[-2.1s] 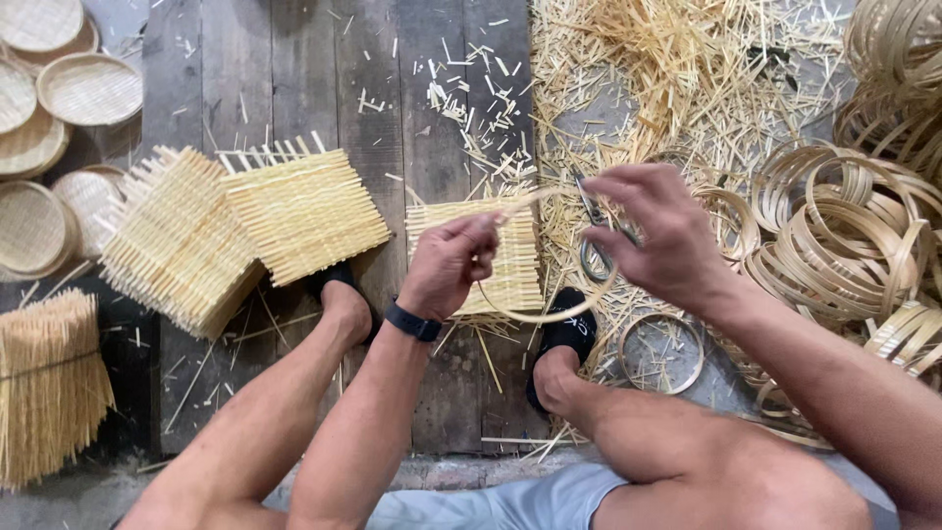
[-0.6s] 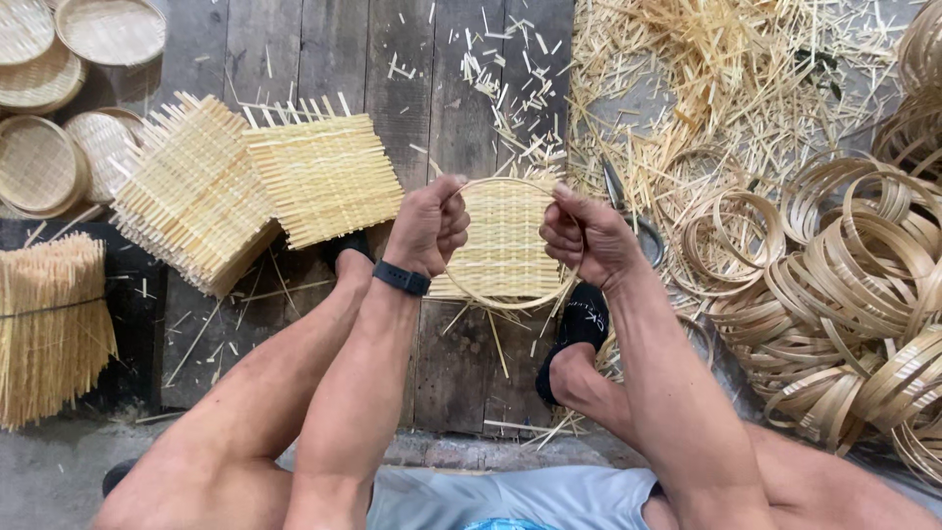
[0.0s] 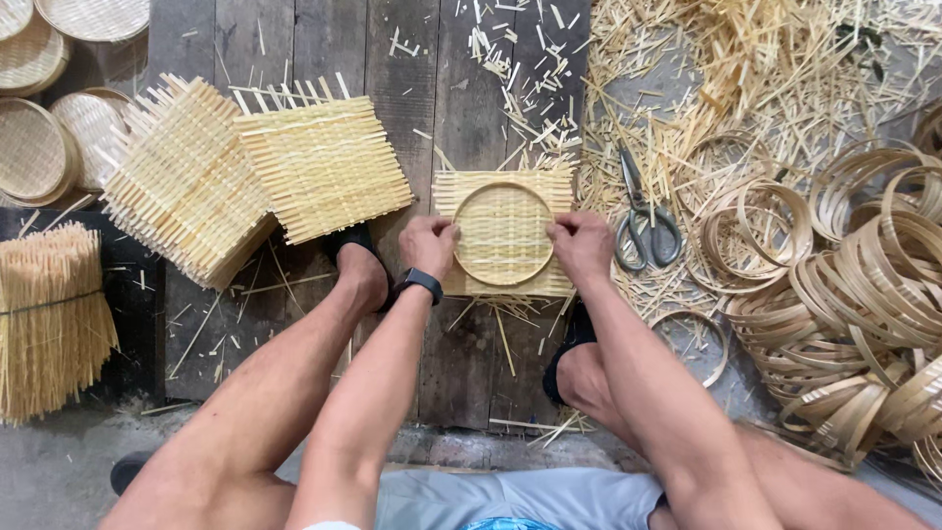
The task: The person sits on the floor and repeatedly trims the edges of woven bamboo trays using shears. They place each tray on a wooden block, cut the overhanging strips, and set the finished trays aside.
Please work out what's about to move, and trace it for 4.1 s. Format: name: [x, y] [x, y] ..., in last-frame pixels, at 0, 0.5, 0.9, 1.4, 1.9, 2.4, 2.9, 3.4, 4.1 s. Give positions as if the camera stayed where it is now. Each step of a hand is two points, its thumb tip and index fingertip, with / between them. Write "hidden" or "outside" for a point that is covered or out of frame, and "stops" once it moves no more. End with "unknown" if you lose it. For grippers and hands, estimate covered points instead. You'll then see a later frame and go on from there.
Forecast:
woven bamboo mat: [503, 233] [503, 233] [503, 233] [503, 233] [517, 225] [510, 234] [509, 249] [507, 249] [535, 215]
left hand: [455, 225]/[449, 219] [451, 226]/[444, 220] [454, 226]/[449, 220] [455, 232]/[448, 226] [504, 195]/[504, 185] [505, 191]/[504, 195] [508, 198]/[505, 205] [507, 195]/[496, 211] [512, 222]/[518, 197]
right hand: [551, 225]/[559, 217] [546, 230]/[552, 222] [550, 230]/[558, 223] [551, 233]/[559, 224] [473, 299]/[483, 226] [503, 259]/[507, 213] [503, 234]/[547, 217] [520, 187]/[529, 209] [683, 221]/[699, 225]

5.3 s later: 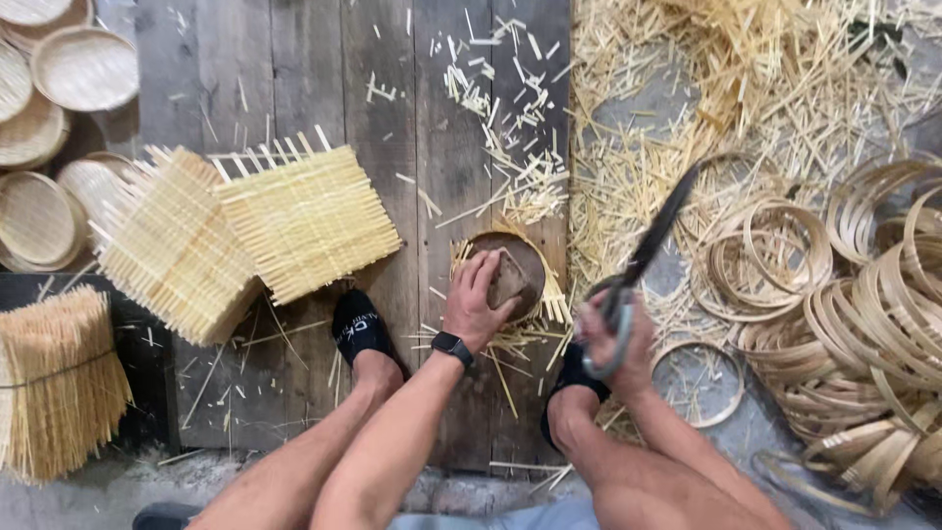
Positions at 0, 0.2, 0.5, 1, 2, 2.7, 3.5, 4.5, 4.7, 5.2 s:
large metal shears: [630, 275] [562, 303] [574, 311] [594, 290] [582, 267] stops
left hand: [515, 300]/[495, 248] [515, 300]/[497, 249] [517, 298]/[499, 247] [519, 303]/[523, 251] [539, 297]/[535, 260] [536, 302]/[510, 252] [519, 313]/[516, 250] [531, 307]/[503, 254] [527, 306]/[500, 254] [528, 315]/[520, 259]
right hand: [578, 309]/[588, 307] [550, 329]/[567, 338] [558, 323]/[575, 333] [592, 311]/[624, 287] [606, 275]/[623, 267] [599, 282]/[626, 266] [594, 281]/[623, 266] [605, 285]/[625, 274] [604, 284]/[622, 268] [605, 280]/[624, 266]

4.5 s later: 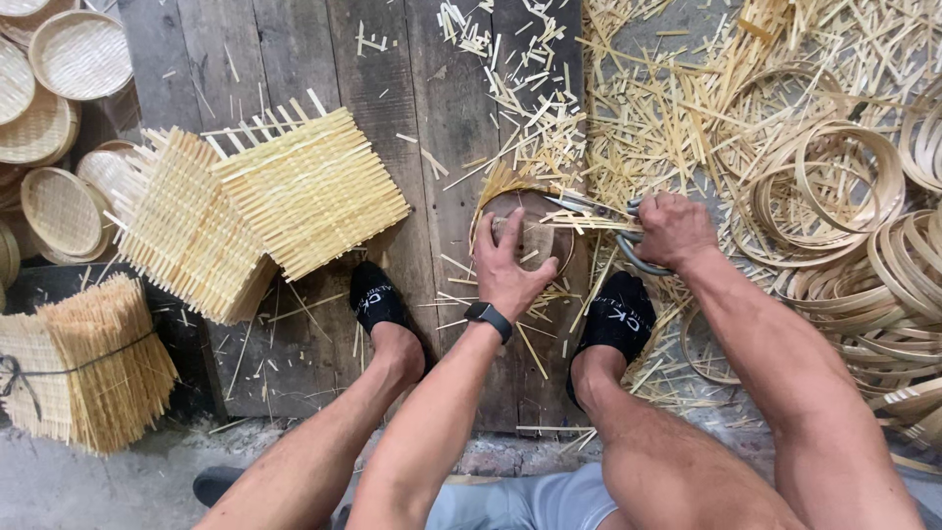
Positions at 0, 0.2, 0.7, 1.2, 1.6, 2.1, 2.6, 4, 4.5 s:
thin bamboo hoop: hidden hidden hidden hidden hidden hidden hidden [544, 250] [543, 227]
round wooden block mold: [525, 238] [526, 237] [531, 239] [531, 241] [532, 240] [530, 239] [536, 244] [543, 251] [541, 226]
large metal shears: [611, 219] [609, 218] [611, 214] [619, 209] [618, 218] [620, 227] [618, 223] [669, 179] [669, 179]
left hand: [553, 263]/[519, 208] [548, 262]/[516, 207] [550, 272]/[538, 211] [560, 261]/[518, 200] [556, 266]/[534, 203] [552, 265]/[502, 209] [542, 278]/[532, 208] [503, 243]/[493, 234] [505, 253]/[512, 249]
right hand: [636, 234]/[658, 220] [635, 232]/[655, 213] [636, 227]/[657, 210] [629, 233]/[667, 205] [632, 241]/[665, 204] [640, 247]/[668, 232] [639, 248]/[664, 225] [587, 252]/[590, 249] [584, 255]/[580, 258]

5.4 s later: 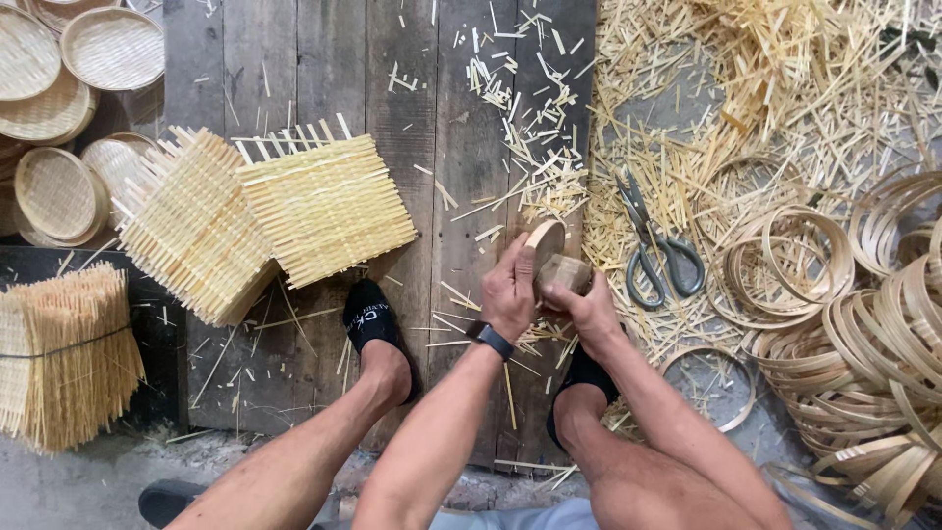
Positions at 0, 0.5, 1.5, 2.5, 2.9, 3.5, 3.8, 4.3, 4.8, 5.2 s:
thin bamboo hoop: [540, 250] [492, 275] hidden hidden hidden hidden hidden hidden hidden hidden
woven bamboo mat: [536, 253] [492, 275] hidden hidden hidden hidden hidden hidden hidden hidden
round wooden block mold: [558, 269] [614, 291] [510, 266] [510, 266] [510, 266] [510, 266] [510, 266] [510, 266] hidden hidden
woven bamboo mat: [325, 209] [325, 209] [327, 200] [328, 181] [329, 184] [276, 174] [185, 169] [94, 204] [494, 246] [512, 270]
left hand: [528, 249]/[528, 234] [455, 264]/[452, 259] [359, 235]/[356, 208] [341, 227]/[329, 197] [289, 208]/[281, 207] [187, 170]/[175, 169] [116, 227]/[116, 224] [17, 246]/[42, 249] [433, 250]/[426, 252] [466, 263]/[460, 259]
right hand: [550, 283]/[566, 265] [637, 302]/[608, 288] [547, 287]/[546, 291] [576, 296]/[572, 301] [584, 301]/[577, 303] [582, 297]/[576, 302] [587, 297]/[580, 301] [589, 294]/[583, 297] [611, 257]/[586, 259] [556, 280]/[562, 271]

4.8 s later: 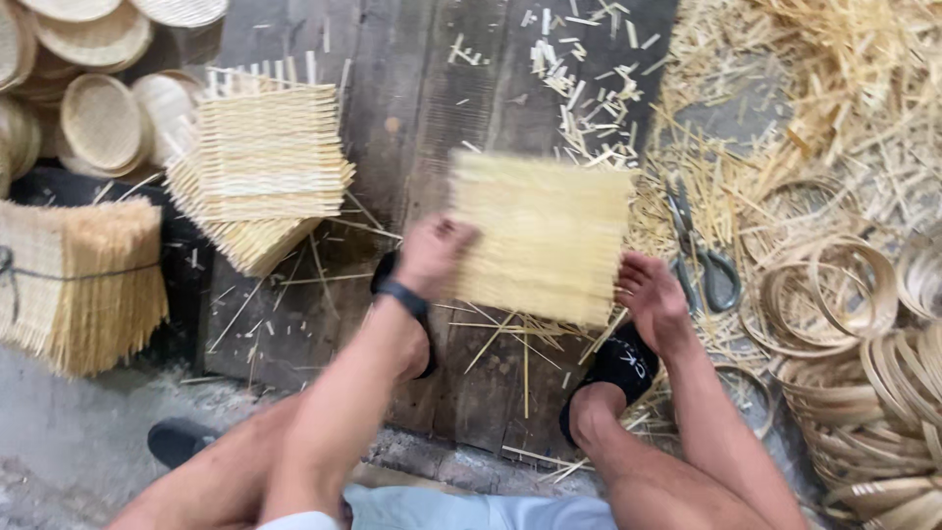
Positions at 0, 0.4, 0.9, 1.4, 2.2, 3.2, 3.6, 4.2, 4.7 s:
woven bamboo mat: [539, 238] [553, 265] stops
thin bamboo hoop: hidden hidden hidden hidden [631, 317] [604, 380] [563, 216] [568, 301] [551, 264]
left hand: [471, 234]/[462, 235] [499, 252]/[493, 247] [528, 316]/[558, 280] [521, 327]/[552, 284] [565, 216]/[594, 215] [538, 220]/[548, 298] [478, 203]/[508, 219] [520, 226]/[518, 256] [502, 243]/[500, 232]
right hand: [652, 266]/[625, 264] [591, 281]/[597, 273] [588, 284]/[597, 278] [762, 302]/[802, 291] [700, 410]/[685, 396] [569, 316]/[560, 299] [674, 229]/[637, 242] [639, 241]/[631, 282] [603, 264]/[611, 259]

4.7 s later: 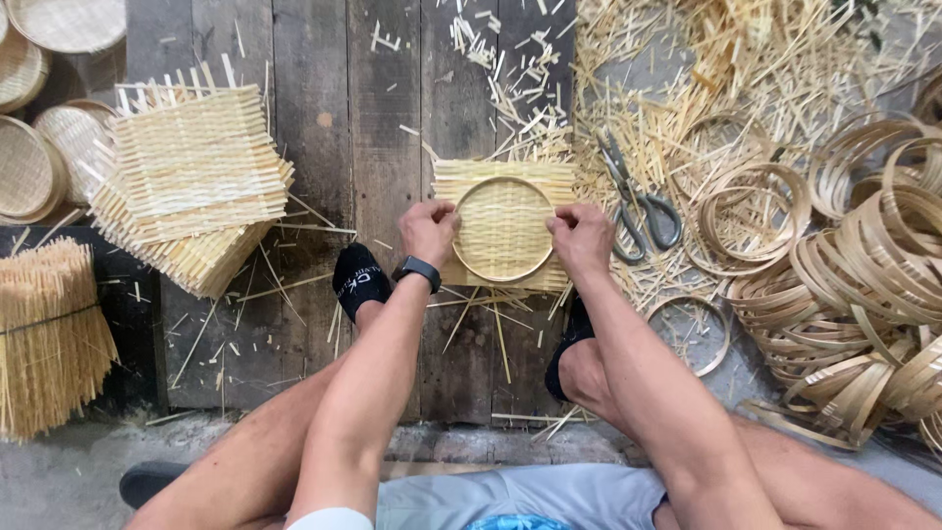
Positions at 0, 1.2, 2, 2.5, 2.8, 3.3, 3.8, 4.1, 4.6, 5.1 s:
round wooden block mold: hidden hidden hidden hidden hidden hidden hidden hidden [512, 201] [510, 227]
woven bamboo mat: [503, 225] [503, 225] [515, 210] [518, 212] [514, 216] [509, 232] [510, 231] [507, 231] [545, 212] [518, 223]
left hand: [454, 216]/[450, 206] [456, 221]/[449, 216] [501, 190]/[502, 182] [504, 191]/[504, 182] [503, 188]/[502, 183] [498, 190]/[493, 199] [493, 175]/[491, 195] [495, 176]/[488, 198] [501, 251]/[511, 238] [525, 254]/[501, 195]
right hand: [551, 219]/[558, 214] [553, 215]/[560, 208] [481, 283]/[480, 227] [484, 274]/[482, 230] [498, 248]/[496, 203] [511, 189]/[518, 215] [523, 169]/[512, 201] [514, 176]/[518, 194] [686, 234]/[697, 237] [616, 259]/[636, 230]

